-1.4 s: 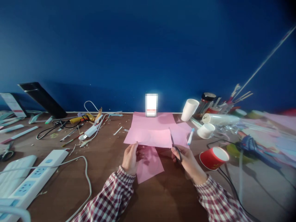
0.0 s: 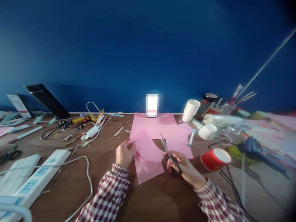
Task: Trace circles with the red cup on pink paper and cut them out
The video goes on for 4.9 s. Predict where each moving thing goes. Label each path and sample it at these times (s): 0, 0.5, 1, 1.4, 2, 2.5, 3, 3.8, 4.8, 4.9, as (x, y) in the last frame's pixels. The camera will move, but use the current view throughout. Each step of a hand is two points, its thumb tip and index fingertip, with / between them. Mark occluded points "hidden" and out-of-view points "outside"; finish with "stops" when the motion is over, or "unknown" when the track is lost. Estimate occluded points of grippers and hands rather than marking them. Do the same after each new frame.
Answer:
scissors: (168, 154) (168, 154) (167, 155) (164, 160) (166, 153) (165, 153) (165, 153) (164, 153) (168, 152) (169, 152)
pink paper piece with traced circle: (144, 142) (145, 140) (146, 136) (146, 131) (149, 135) (148, 135) (148, 135) (148, 137) (152, 141) (153, 141)
left hand: (136, 143)/(135, 148) (137, 143)/(135, 141) (137, 141)/(135, 140) (138, 142)/(136, 141) (146, 144)/(143, 144) (147, 145)/(144, 144) (148, 145)/(144, 145) (148, 145)/(145, 145) (153, 148)/(151, 149) (153, 149)/(151, 149)
right hand: (168, 159)/(163, 155) (167, 160)/(163, 156) (167, 161)/(162, 157) (162, 166)/(159, 163) (163, 158)/(162, 156) (163, 158)/(161, 156) (163, 159)/(162, 156) (163, 158)/(161, 156) (165, 155)/(168, 162) (165, 155)/(168, 162)

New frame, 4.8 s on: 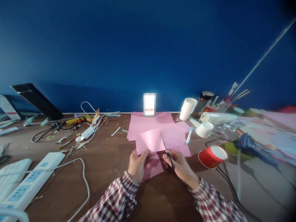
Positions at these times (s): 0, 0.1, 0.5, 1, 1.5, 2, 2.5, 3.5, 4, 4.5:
scissors: (166, 151) (167, 151) (167, 152) (169, 150) (170, 148) (172, 147) (177, 142) (183, 143) stops
pink paper piece with traced circle: (150, 141) (150, 141) (151, 142) (153, 144) (148, 149) (150, 165) stops
small pink paper piece: (172, 137) (172, 137) (172, 137) (172, 137) (172, 137) (172, 137) (172, 137) (172, 137) (172, 150) (167, 138)
left hand: (151, 148)/(148, 149) (151, 148)/(148, 149) (151, 149)/(148, 149) (153, 151)/(151, 152) (141, 144)/(139, 147) (139, 147)/(137, 145) (138, 154)/(137, 153) (157, 142)/(158, 141) (158, 141)/(160, 142) (149, 136)/(149, 135)
right hand: (163, 155)/(166, 162) (163, 155)/(166, 162) (164, 154)/(166, 161) (166, 152)/(164, 155) (167, 151)/(165, 147) (168, 150)/(167, 146) (174, 147)/(177, 140) (177, 144)/(178, 140) (177, 144)/(177, 141) (175, 146)/(181, 134)

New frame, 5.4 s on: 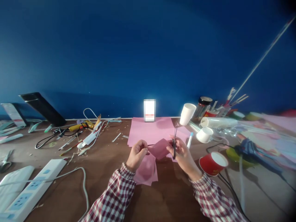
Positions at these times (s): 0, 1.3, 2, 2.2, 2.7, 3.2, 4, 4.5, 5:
scissors: (175, 144) (172, 145) (166, 148) (168, 144) (166, 151) (159, 165) (160, 152) stops
small pink paper piece: (159, 149) (155, 147) (148, 143) (145, 141) (152, 151) (152, 146) (144, 141) stops
left hand: (148, 149)/(147, 148) (155, 148)/(153, 145) (153, 146)/(152, 148) (150, 144)/(149, 147) (156, 155)/(160, 146) (153, 150)/(154, 152) (149, 143)/(147, 144) (150, 144)/(148, 146) (151, 145)/(149, 146)
right hand: (168, 147)/(170, 137) (164, 149)/(166, 144) (161, 153)/(164, 145) (165, 150)/(168, 143) (162, 156)/(167, 153) (157, 165)/(157, 157) (157, 158)/(156, 152) (156, 157)/(156, 151) (157, 155)/(156, 150)

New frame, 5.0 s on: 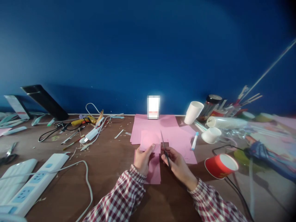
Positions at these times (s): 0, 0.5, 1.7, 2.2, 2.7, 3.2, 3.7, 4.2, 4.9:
right hand: (162, 155)/(161, 150) (160, 159)/(159, 153) (160, 159)/(157, 152) (159, 160)/(157, 154) stops

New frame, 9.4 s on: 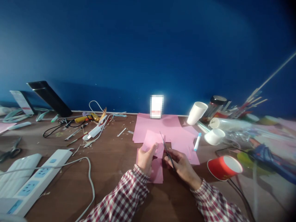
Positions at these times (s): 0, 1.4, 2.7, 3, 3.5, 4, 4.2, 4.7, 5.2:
scissors: (167, 152) (171, 143) (173, 147) (175, 148) (173, 148) (164, 154) (163, 154) (164, 155) (170, 155)
small pink paper piece: (154, 142) (165, 150) (159, 143) (159, 143) (152, 140) (148, 139) (146, 139) (148, 139) (154, 142)
left hand: (158, 143)/(156, 144) (168, 151)/(169, 145) (162, 146)/(161, 144) (162, 146)/(160, 145) (158, 142)/(155, 143) (152, 140)/(149, 141) (150, 139)/(147, 140) (151, 140)/(149, 140) (159, 143)/(156, 146)
right hand: (165, 157)/(162, 154) (172, 152)/(174, 152) (172, 150)/(175, 145) (173, 149)/(176, 152) (170, 150)/(170, 146) (164, 162)/(162, 156) (163, 162)/(161, 158) (164, 162)/(162, 157) (167, 156)/(164, 153)

